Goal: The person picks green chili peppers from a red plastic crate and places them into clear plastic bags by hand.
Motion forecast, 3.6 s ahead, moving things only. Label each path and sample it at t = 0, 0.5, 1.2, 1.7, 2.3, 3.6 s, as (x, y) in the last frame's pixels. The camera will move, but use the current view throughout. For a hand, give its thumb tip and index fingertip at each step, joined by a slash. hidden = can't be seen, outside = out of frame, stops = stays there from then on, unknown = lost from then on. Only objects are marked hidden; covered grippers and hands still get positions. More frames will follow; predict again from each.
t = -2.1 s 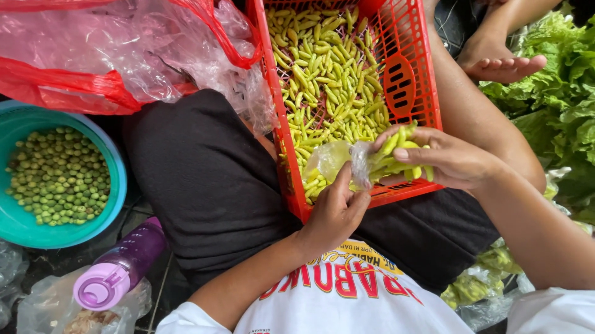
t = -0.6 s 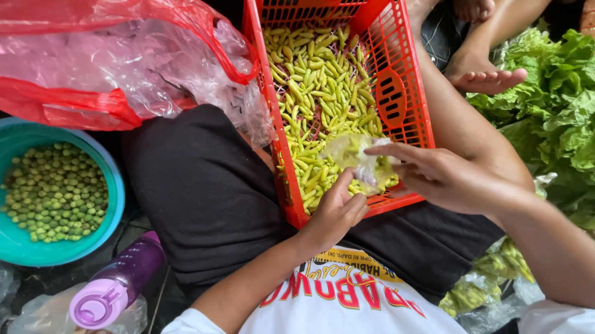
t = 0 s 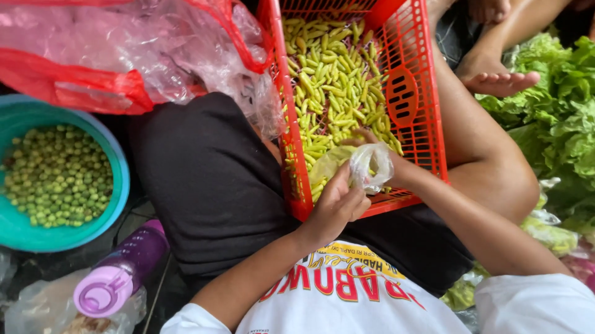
small clear plastic bag: (353, 167) (355, 163) (347, 161) (355, 163) (356, 157) (365, 167)
handful of green chili peppers: hidden (397, 156) (393, 150) (390, 168) (386, 167) hidden
left hand: (364, 192)/(375, 156) (368, 191)/(378, 155) (369, 186)/(377, 155) (373, 188)/(384, 167) stops
right hand: (358, 169)/(348, 134) (383, 163)/(375, 142) (390, 155)/(374, 151) (411, 169)/(381, 161) (409, 164)/(377, 138) (360, 192)/(347, 161)

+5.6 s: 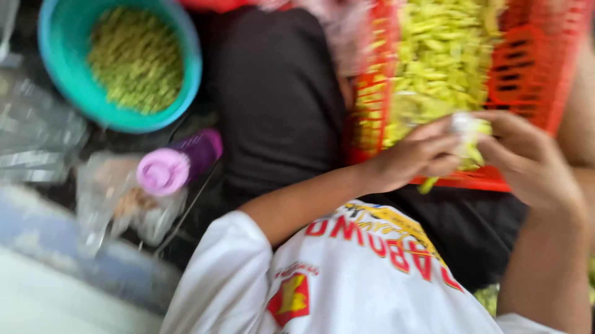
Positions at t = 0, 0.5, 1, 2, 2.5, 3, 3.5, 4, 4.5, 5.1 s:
small clear plastic bag: (446, 125) (432, 115) (475, 117) (483, 113) (485, 120) (476, 104) (472, 110) (478, 115) (462, 124) (442, 119)
handful of green chili peppers: (472, 144) (497, 133) (528, 120) (500, 109) (505, 114) (490, 99) (489, 108) (495, 114) hidden hidden
handful of green chili peppers: hidden hidden hidden hidden hidden hidden hidden hidden (531, 126) (478, 143)
left hand: (463, 139)/(484, 122) (478, 132)/(460, 130) (467, 140)/(474, 130) (476, 125)/(488, 125) (476, 135)/(487, 130) (461, 131)/(486, 114) (454, 138)/(477, 123) (460, 142)/(477, 130) (459, 143)/(477, 138) (459, 142)/(469, 139)

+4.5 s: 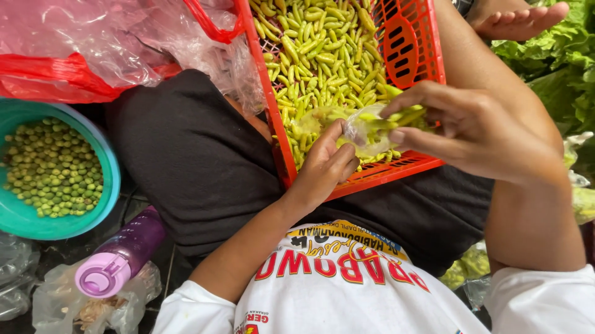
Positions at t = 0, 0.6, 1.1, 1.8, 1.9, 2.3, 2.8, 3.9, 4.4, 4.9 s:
small clear plastic bag: (351, 128) (334, 129) (335, 134) (338, 135) (338, 134) (334, 133) (332, 136) (377, 130) (376, 140) (368, 67)
handful of green chili peppers: (398, 116) (377, 138) (372, 130) hidden hidden hidden hidden hidden hidden hidden
left hand: (357, 146)/(370, 137) (356, 145)/(362, 141) (359, 153)/(361, 140) (351, 150)/(352, 139) (348, 151)/(349, 144) (351, 148)/(348, 143) (359, 152)/(357, 140) (351, 142)/(351, 132) (353, 155)/(354, 94) (359, 133)/(362, 149)
right hand: (398, 143)/(384, 116) (376, 154)/(368, 138) (393, 139)/(358, 109) (375, 134)/(364, 117) (385, 138)/(364, 116) (375, 146)/(355, 110) (365, 158)/(354, 143) (411, 126)/(406, 116) (416, 148)/(407, 142) (414, 108)/(401, 98)

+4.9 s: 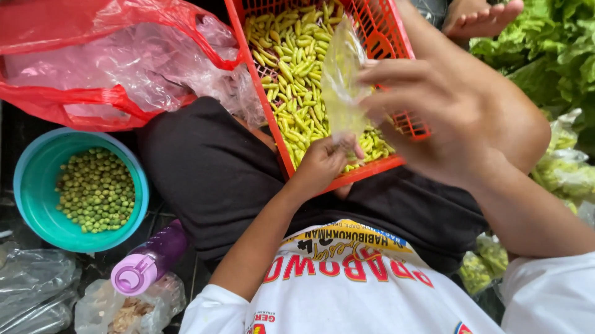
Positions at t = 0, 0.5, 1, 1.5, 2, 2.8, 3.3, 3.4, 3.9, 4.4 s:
small clear plastic bag: (344, 85) (355, 106) (365, 164) (353, 151) (465, 258) (367, 152) (357, 145) (359, 144) (374, 160) (366, 144)
left hand: (352, 145)/(357, 159) (356, 153)/(351, 175) (373, 193)/(373, 192) (380, 185)/(369, 181) (424, 245)/(431, 233) (353, 159)/(358, 169) (355, 168)/(373, 172) (357, 170)/(373, 174) (370, 183)/(377, 199) (365, 167)/(372, 174)
right hand: (375, 109)/(361, 102) (396, 109)/(367, 103) (425, 189)/(428, 210) (355, 184)/(351, 195) (438, 211)/(414, 209) (372, 167)/(362, 152) (371, 164)/(373, 159) (376, 162)/(380, 159) (393, 179)/(405, 177) (377, 153)/(383, 154)

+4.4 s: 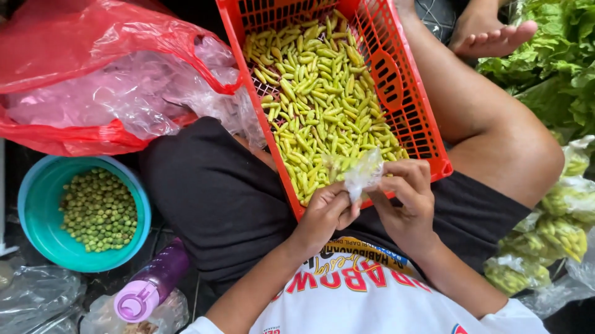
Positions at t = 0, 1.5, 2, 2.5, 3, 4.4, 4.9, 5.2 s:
small clear plastic bag: (355, 173) (392, 181) (407, 177) (506, 227) outside hidden hidden hidden
small clear plastic bag: hidden hidden hidden hidden hidden (280, 141) (334, 173) (345, 169)
left hand: (356, 194)/(362, 202) (352, 198)/(340, 216) (380, 193)/(387, 195) (388, 205)/(402, 184) (375, 209)/(391, 208) (335, 239)/(351, 243) (365, 225)/(379, 210) (366, 210)/(367, 211)
right hand: (367, 183)/(372, 187) (391, 235)/(374, 226) (422, 205)/(414, 207) outside/(590, 219) (579, 147)/(580, 152) (323, 122)/(316, 108) (373, 209)/(374, 203) (374, 210)/(363, 200)

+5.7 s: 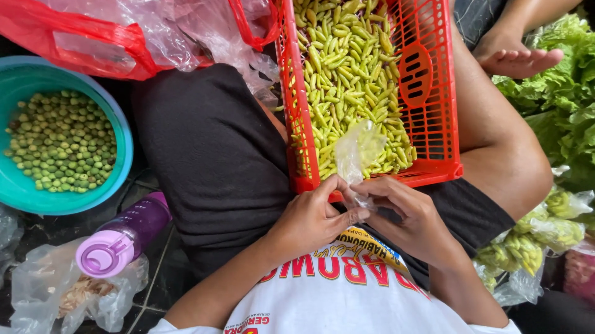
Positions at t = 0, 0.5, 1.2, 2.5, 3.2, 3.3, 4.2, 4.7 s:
small clear plastic bag: (356, 165) (355, 167) (351, 180) (322, 132) (330, 128) (332, 128) (368, 127) (358, 135)
handful of green chili peppers: hidden hidden hidden (343, 57) (379, 128) (398, 127) (426, 137) (413, 135)
left hand: (365, 210)/(351, 201) (355, 210)/(348, 209) (331, 214)/(340, 233) (319, 168)/(304, 189) (332, 160)/(331, 186) (338, 160)/(336, 185) (375, 145)/(374, 166) (374, 142)/(375, 165)
right hand: (360, 213)/(354, 191) (366, 212)/(359, 196) (387, 203)/(378, 190) (323, 64)/(330, 29) (365, 141)/(361, 117) (381, 139)/(376, 113) (413, 138)/(402, 122) (405, 137)/(388, 130)

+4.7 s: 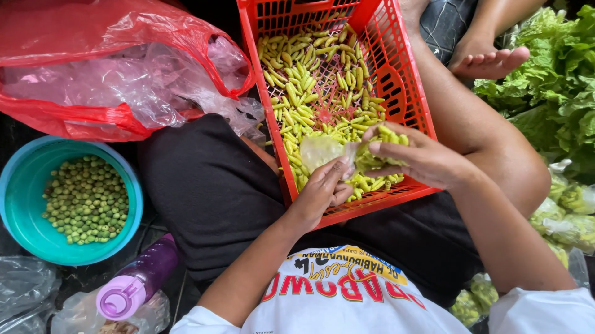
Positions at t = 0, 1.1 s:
small clear plastic bag: (328, 155) (352, 162)
handful of green chili peppers: (382, 148) (366, 167)
right hand: (373, 151)/(359, 145) (371, 179)/(363, 157)

